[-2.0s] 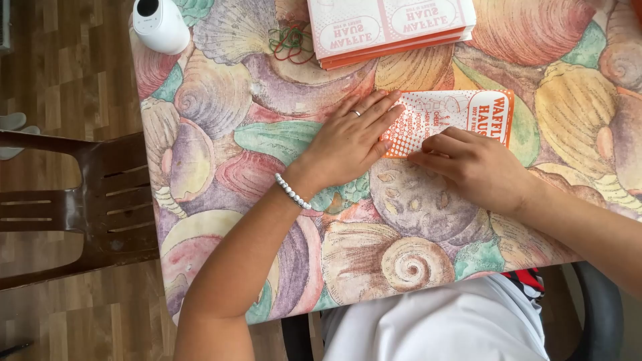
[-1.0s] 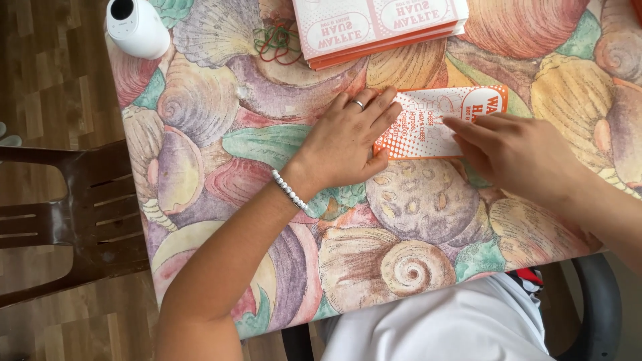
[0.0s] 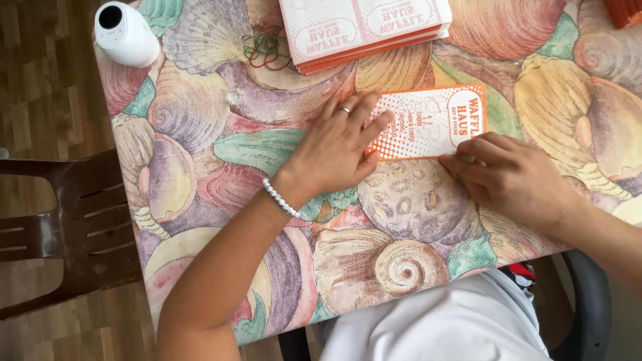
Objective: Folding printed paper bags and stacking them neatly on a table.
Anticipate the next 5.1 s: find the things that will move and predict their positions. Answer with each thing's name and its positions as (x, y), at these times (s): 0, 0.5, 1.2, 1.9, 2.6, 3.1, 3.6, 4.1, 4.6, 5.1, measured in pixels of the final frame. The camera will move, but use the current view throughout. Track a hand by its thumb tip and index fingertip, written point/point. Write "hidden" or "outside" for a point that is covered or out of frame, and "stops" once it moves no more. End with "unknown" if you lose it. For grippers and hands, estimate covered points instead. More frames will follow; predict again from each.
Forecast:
orange and white Waffle Haus paper bag: (424, 123) (424, 123) (423, 123) (471, 130) outside outside hidden hidden hidden hidden
orange and white Waffle Haus paper bag: (361, 22) (361, 22) (361, 22) (361, 22) (361, 22) (361, 22) (361, 22) outside outside outside
left hand: (381, 153)/(390, 113) (374, 162)/(388, 116) (375, 159)/(384, 115) (387, 160)/(387, 89) (381, 145)/(382, 85) (376, 134)/(375, 79) (326, 54)/(328, 35) (317, 41)/(277, 13) (314, 57)/(288, 24) (309, 42)/(307, 37)
right hand: (454, 169)/(443, 164) (421, 113)/(398, 92) (448, 176)/(437, 161) (487, 91)/(484, 86) (626, 35)/outside outside (386, 43)/(376, 11) (346, 29)/(350, 29) (361, 2)/outside (360, 26)/(341, 30)

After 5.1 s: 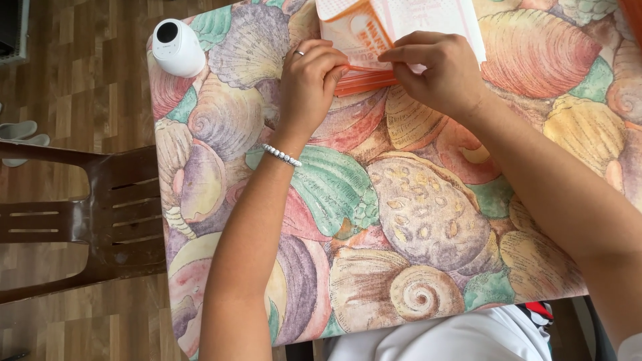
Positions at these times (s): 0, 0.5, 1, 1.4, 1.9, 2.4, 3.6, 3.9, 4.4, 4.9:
orange and white Waffle Haus paper bag: (398, 20) (397, 24) (404, 21) (392, 23) (382, 62) (378, 41) (425, 70) (427, 71) (427, 72) (417, 81)
left hand: (348, 68)/(347, 63) (349, 65)/(348, 53) (361, 83)/(375, 60) (360, 81)/(374, 68) (320, 39)/(324, 49) (314, 44)/(314, 60) (343, 73)/(341, 56) (348, 78)/(346, 60) (347, 81)/(347, 66) (347, 84)/(349, 71)
right hand: (399, 57)/(381, 60) (380, 66)/(378, 66) (396, 42)/(401, 43) (398, 65)/(372, 44) (420, 14)/(432, 2) (498, 9)/outside (478, 73)/(497, 46) (477, 72)/(495, 53) (476, 77)/(479, 68) (423, 48)/outside

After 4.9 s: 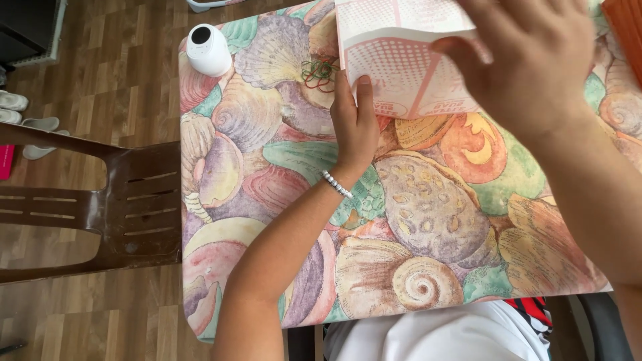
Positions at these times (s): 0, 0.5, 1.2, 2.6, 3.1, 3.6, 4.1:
orange and white Waffle Haus paper bag: (426, 72) (455, 162) (444, 186) stops
left hand: (363, 80)/(365, 70) (385, 160)/(390, 160) (375, 140)/(380, 137) (382, 142)/(380, 148) (377, 141)/(367, 160) (370, 146)/(367, 164) (382, 156)/(401, 135)
right hand: (433, 43)/outside (449, 84)/(455, 100) (422, 136)/(416, 135) (427, 149)/(421, 144) (438, 147)/(403, 142) (436, 149)/(393, 143) (429, 146)/(411, 148)

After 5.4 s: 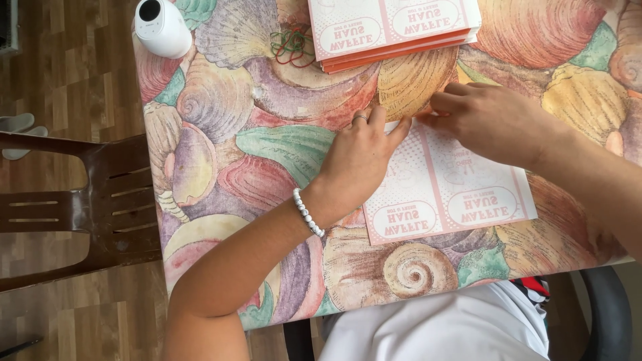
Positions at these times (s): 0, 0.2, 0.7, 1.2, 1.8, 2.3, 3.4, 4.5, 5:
orange and white Waffle Haus paper bag: (433, 175) (433, 175) (434, 178) (433, 177) (432, 175) (432, 178) (430, 176) (461, 113) (467, 181)
left hand: (376, 141)/(401, 122) (384, 144)/(398, 125) (402, 140)/(420, 117) (412, 139)/(435, 113) (415, 134)/(439, 112) (389, 149)/(404, 120) (456, 145)/(444, 97) (410, 107)/(411, 109) (410, 153)/(413, 155)
right hand: (454, 122)/(423, 121) (468, 121)/(445, 114) (471, 121)/(449, 114) (485, 114)/(460, 111) (511, 109)/(484, 108) (474, 123)/(459, 112) (514, 102)/(494, 104) (440, 70)/(450, 2) (379, 74)/(390, 77)

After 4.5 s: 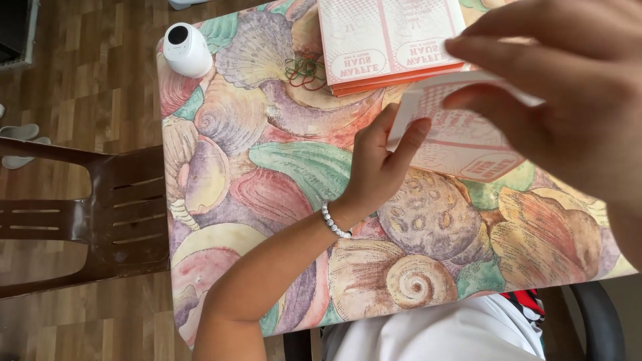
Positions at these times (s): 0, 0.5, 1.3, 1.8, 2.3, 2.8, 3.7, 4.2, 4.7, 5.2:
orange and white Waffle Haus paper bag: (466, 130) (475, 188) (430, 193) (430, 192) (431, 194) (432, 195) stops
left hand: (422, 124)/(422, 127) (423, 163)/(424, 167) (377, 170)/(366, 145) (377, 172)/(363, 143) (377, 169)/(364, 141) (376, 169)/(361, 144) (375, 172)/(362, 138) (376, 170)/(386, 134) (384, 168)/(396, 135) (383, 163)/(401, 133)
right hand: (452, 93)/(461, 40) (399, 95)/(408, 98) (374, 136)/(369, 128) (374, 139)/(370, 132) (388, 146)/(385, 146) (393, 149)/(396, 150) (391, 149)/(384, 147) (469, 134)/(435, 131) (478, 135)/(455, 136) (468, 143)/(450, 139)

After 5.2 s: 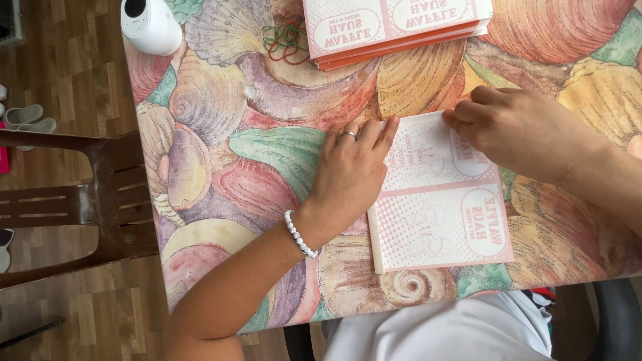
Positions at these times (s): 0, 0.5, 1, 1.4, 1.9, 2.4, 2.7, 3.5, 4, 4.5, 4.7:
orange and white Waffle Haus paper bag: (437, 188) (438, 188) (437, 187) (439, 189) (439, 144) (469, 110) (452, 108) (403, 154) (450, 143) (440, 162) (437, 163)
left hand: (376, 152)/(396, 117) (380, 149)/(403, 119) (374, 152)/(399, 120) (376, 140)/(381, 124) (374, 112)/(360, 85) (385, 121)/(395, 115) (374, 114)/(378, 98) (374, 119)/(379, 102) (403, 159)/(391, 122) (391, 155)/(389, 133) (392, 158)/(390, 141)
right hand: (479, 123)/(457, 118) (480, 120)/(427, 116) (520, 112)/(494, 115) (501, 91)/(488, 66) (483, 122)/(482, 101) (518, 96)/(529, 67) (499, 109)/(503, 75) (440, 183)/(425, 70) (439, 135)/(462, 103) (437, 155)/(452, 108) (439, 152)/(456, 127)

